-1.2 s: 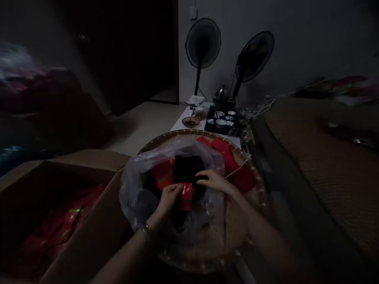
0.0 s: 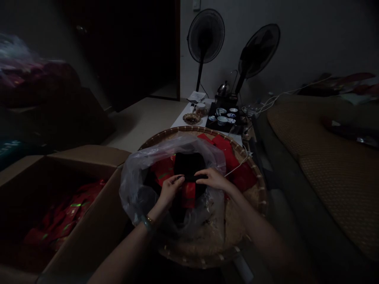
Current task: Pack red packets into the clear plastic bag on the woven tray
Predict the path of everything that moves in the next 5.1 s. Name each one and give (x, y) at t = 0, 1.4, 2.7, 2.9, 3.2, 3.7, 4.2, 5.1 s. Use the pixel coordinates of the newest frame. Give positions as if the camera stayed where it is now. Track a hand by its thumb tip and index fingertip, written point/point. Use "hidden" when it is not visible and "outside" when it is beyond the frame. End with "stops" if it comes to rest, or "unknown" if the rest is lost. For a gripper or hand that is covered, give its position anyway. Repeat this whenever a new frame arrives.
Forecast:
red foil packet: (188, 195) (181, 204) hidden hidden hidden hidden hidden hidden
black handheld heat sealer: (194, 178) (201, 188) stops
red foil packet: hidden hidden (160, 187) (165, 189) (166, 189) (170, 195) (176, 190) (168, 191)
left hand: (186, 178)/(185, 176) (180, 187)/(180, 189) (152, 185)/(147, 175) (159, 189)/(164, 184) (166, 188)/(170, 191) (169, 190)/(173, 195) (172, 194)/(175, 195) (169, 192)/(170, 186)
right hand: (197, 182)/(193, 177) (182, 186)/(183, 188) (168, 187)/(167, 185) (169, 185)/(163, 184) (171, 181)/(167, 172) (175, 185)/(173, 185) (179, 191)/(183, 195) (178, 200)/(171, 202)

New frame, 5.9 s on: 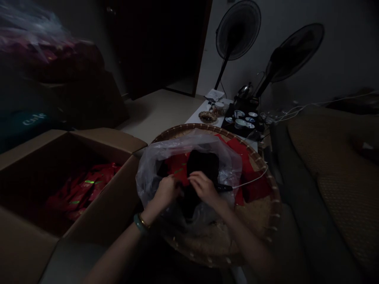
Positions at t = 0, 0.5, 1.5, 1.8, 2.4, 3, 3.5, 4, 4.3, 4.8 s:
left hand: (177, 186)/(183, 186) (174, 189)/(181, 192) (179, 187)/(187, 186) (182, 188)/(186, 182) (180, 188)/(187, 181) (183, 188)/(189, 181) (184, 186)/(185, 171) (182, 185)/(181, 170) (184, 185)/(182, 169) (187, 197)/(186, 188)
right hand: (193, 180)/(188, 179) (202, 174)/(198, 167) (205, 171)/(203, 164) (190, 188)/(190, 176) (190, 187)/(185, 180) (192, 188)/(187, 186) (192, 184)/(186, 183) (201, 168)/(198, 163) (187, 194)/(185, 189) (186, 192)/(184, 193)

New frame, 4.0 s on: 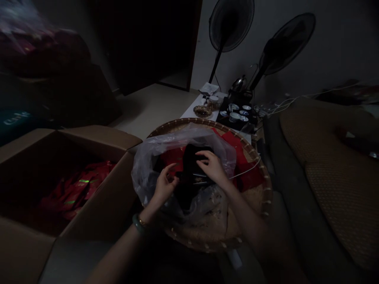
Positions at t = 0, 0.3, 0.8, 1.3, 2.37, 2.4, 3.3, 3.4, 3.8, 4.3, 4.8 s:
red foil packet: (176, 175) (177, 178) (178, 183) (177, 185) (176, 187) (176, 187) (182, 190) stops
left hand: (178, 178)/(177, 164) (180, 178)/(178, 163) (183, 190)/(183, 182) (174, 189)/(180, 179) (171, 191)/(181, 179) (171, 191)/(181, 179) (179, 179)/(182, 180) (180, 179)/(182, 181) (183, 180)/(185, 182) (184, 181)/(183, 177) (182, 181)/(183, 181)
right hand: (197, 162)/(194, 157) (183, 188)/(181, 182) (183, 185)/(180, 186) (185, 186)/(183, 183) (188, 182)/(188, 179) (185, 187)/(185, 183) (180, 193)/(184, 192) (181, 190)/(187, 194) (181, 196)/(184, 195) (183, 186)/(186, 182) (185, 178)/(189, 178)

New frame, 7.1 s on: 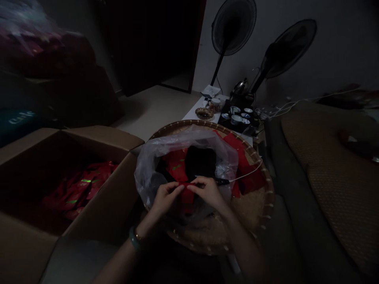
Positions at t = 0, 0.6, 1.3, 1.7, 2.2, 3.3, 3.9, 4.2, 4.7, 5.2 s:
black handheld heat sealer: (220, 181) (220, 181) (211, 180) (210, 180) (214, 170) (211, 171) (210, 171) (215, 167) (224, 183) (224, 183)
red foil packet: (187, 197) (186, 202) (186, 195) (188, 188) (191, 186) (197, 187) (197, 187) (193, 185) (191, 189) (191, 190)
left hand: (185, 187)/(185, 189) (185, 186)/(185, 190) (195, 193)/(192, 191) (195, 186)/(193, 184) (201, 184)/(197, 182) (198, 171)/(196, 167) (203, 180)/(199, 172) (199, 177)/(194, 168) (193, 176)/(192, 178) (185, 177)/(185, 175)
right hand: (188, 186)/(189, 187) (187, 186)/(187, 186) (199, 182)/(198, 170) (209, 189)/(205, 177) (212, 178)/(207, 167) (206, 176)/(203, 170) (210, 178)/(205, 170) (214, 173)/(212, 165) (196, 175)/(197, 179) (201, 173)/(199, 172)

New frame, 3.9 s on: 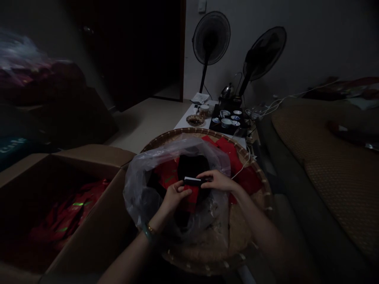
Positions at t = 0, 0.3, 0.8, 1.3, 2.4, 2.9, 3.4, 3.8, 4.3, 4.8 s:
black handheld heat sealer: (198, 181) (205, 175) (205, 195) stops
red foil packet: (190, 198) (185, 197) (184, 201) (185, 202) (55, 232) stops
red foil packet: hidden hidden hidden hidden (171, 183) (172, 186) (175, 193) (179, 190) (176, 187) (184, 192)
left hand: (193, 191)/(191, 182) (189, 189)/(184, 179) (183, 188)/(182, 190) (173, 190)/(175, 187) (161, 184)/(163, 181) (164, 186)/(165, 184) (169, 190)/(168, 188) (170, 193)/(172, 191) (171, 191)/(173, 190) (174, 193)/(177, 189)
right hand: (201, 188)/(196, 179) (206, 182)/(204, 173) (187, 187)/(188, 190) (192, 183)/(191, 182) (180, 177)/(178, 176) (179, 177)/(175, 169) (182, 182)/(176, 173) (180, 182)/(182, 179) (184, 187)/(181, 187) (183, 195)/(180, 192)

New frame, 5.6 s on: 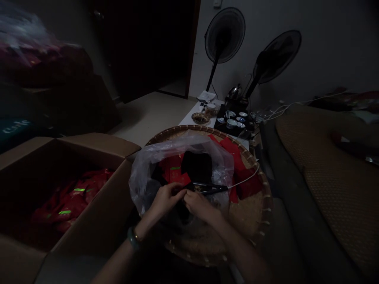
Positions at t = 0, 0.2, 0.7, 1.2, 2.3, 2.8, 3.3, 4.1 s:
red foil packet: (184, 182) (182, 182) (181, 182) (182, 182) hidden (181, 181) (177, 187) (180, 184)
left hand: (185, 191)/(185, 188) (181, 190)/(181, 181) (171, 190)/(176, 189) (168, 189)/(174, 186) unknown
right hand: (186, 199)/(180, 198) (183, 201)/(181, 201) (192, 185)/(184, 182) (204, 180)/(198, 174) (204, 165)/(204, 160) (203, 168)/(203, 166) (182, 186)/(181, 180) (183, 195)/(178, 194)

